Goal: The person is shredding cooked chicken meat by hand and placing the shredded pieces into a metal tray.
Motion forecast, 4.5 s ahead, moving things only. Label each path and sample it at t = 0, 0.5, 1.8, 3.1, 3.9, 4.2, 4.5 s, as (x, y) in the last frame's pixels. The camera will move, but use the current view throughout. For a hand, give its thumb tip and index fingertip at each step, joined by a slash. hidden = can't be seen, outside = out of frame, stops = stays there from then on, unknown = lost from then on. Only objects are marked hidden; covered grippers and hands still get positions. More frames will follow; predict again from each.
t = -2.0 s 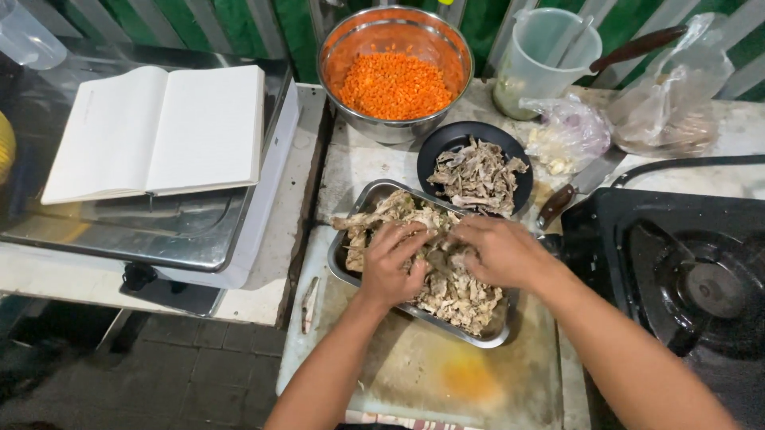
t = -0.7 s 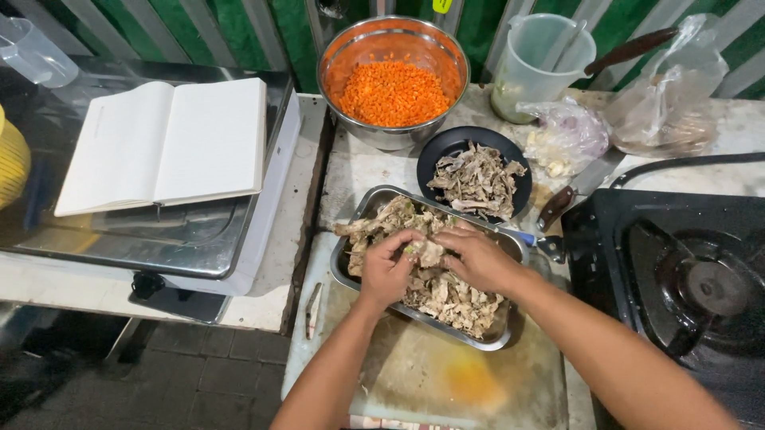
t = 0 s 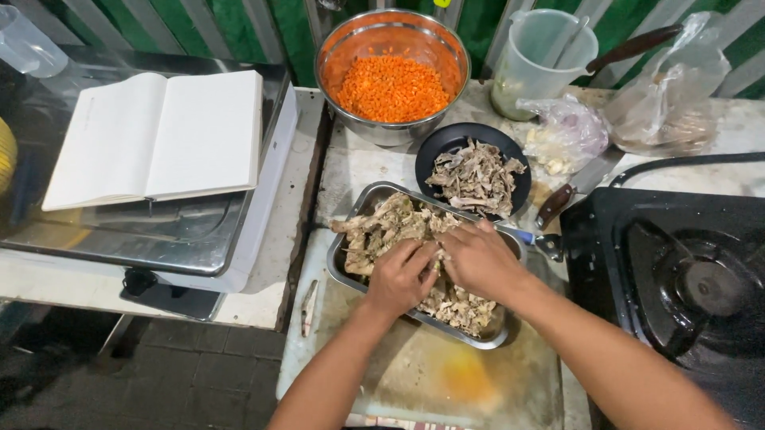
left hand: (436, 261)/(435, 247) (424, 249)/(429, 239) (433, 258)/(441, 236) (420, 262)/(419, 253) (430, 279)/(423, 261) (419, 266)/(424, 261) (425, 255)/(425, 255)
right hand: (445, 262)/(439, 246) (439, 259)/(449, 267) (443, 263)/(443, 255) (464, 248)/(461, 252) (455, 275)/(458, 272) (446, 272)/(445, 261) (445, 258)/(436, 265)

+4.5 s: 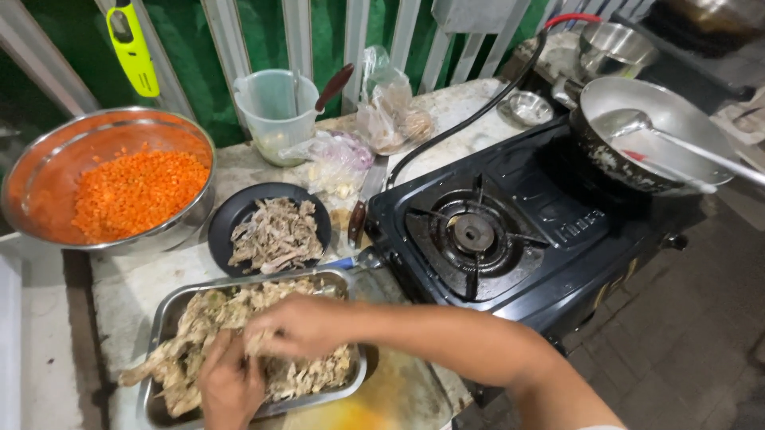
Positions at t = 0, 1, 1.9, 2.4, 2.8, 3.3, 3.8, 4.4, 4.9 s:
piece of cooked chicken: (255, 343) (244, 338) (241, 339) (248, 343) (249, 338) (247, 327) (264, 326) (261, 321) (257, 325)
left hand: (249, 342)/(252, 340) (226, 343)/(230, 326) (248, 337)/(247, 332) (255, 343)/(256, 333) (244, 345)/(247, 335) (245, 348)/(238, 336) (266, 353)/(272, 336) (267, 357)/(277, 339) (260, 359)/(270, 346)
right hand: (253, 343)/(252, 353) (260, 339)/(266, 340) (255, 339)/(243, 326) (266, 353)/(277, 335) (262, 344)/(280, 333) (270, 317)/(272, 311) (280, 316)/(276, 307) (289, 326)/(233, 306) (287, 328)/(251, 313)

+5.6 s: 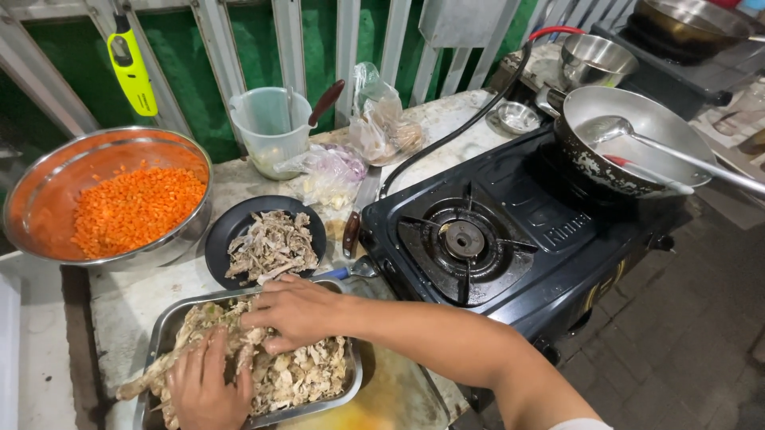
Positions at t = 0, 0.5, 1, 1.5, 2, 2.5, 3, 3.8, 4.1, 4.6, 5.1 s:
left hand: (242, 358)/(222, 331) (250, 361)/(237, 344) (247, 360)/(235, 341) (249, 357)/(244, 333) (230, 357)/(237, 340) (247, 346)/(235, 326) (240, 362)/(229, 337) (234, 353)/(231, 333) (234, 355)/(235, 341) (231, 353)/(229, 338) (232, 354)/(234, 342)
right hand: (267, 349)/(243, 328) (262, 351)/(243, 334) (259, 349)/(229, 334) (279, 338)/(274, 334) (266, 338)/(246, 324) (251, 345)/(247, 334) (251, 345)/(250, 346) (268, 333)/(250, 325) (258, 348)/(249, 346) (245, 347)/(251, 352) (249, 354)/(237, 338)

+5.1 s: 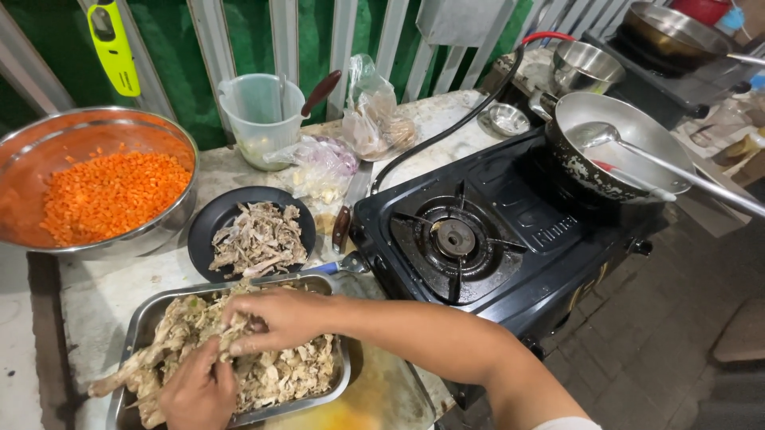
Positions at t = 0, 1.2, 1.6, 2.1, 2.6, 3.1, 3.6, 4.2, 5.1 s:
piece of cooked chicken: (233, 336) (234, 338) (234, 335) (222, 330) (228, 325) (232, 328) (245, 314) (231, 326) (234, 328)
left hand: (217, 348)/(220, 336) (228, 345)/(232, 334) (222, 346)/(220, 337) (200, 352)/(203, 341) (211, 348)/(207, 330) (243, 371)/(244, 352) (225, 340)/(228, 306) (220, 334)/(217, 324) (238, 340)/(229, 325)
right hand: (237, 349)/(224, 332) (250, 335)/(230, 330) (247, 327)/(238, 319) (242, 314)/(238, 301) (256, 322)/(239, 305) (263, 326)/(235, 308) (261, 318)/(254, 305) (248, 335)/(212, 311) (253, 334)/(224, 319)

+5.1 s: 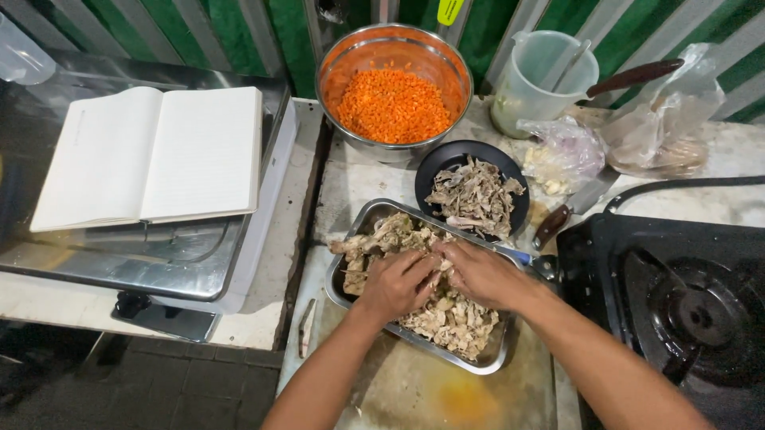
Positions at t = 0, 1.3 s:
right hand: (455, 280)/(438, 253) (439, 274)/(445, 260)

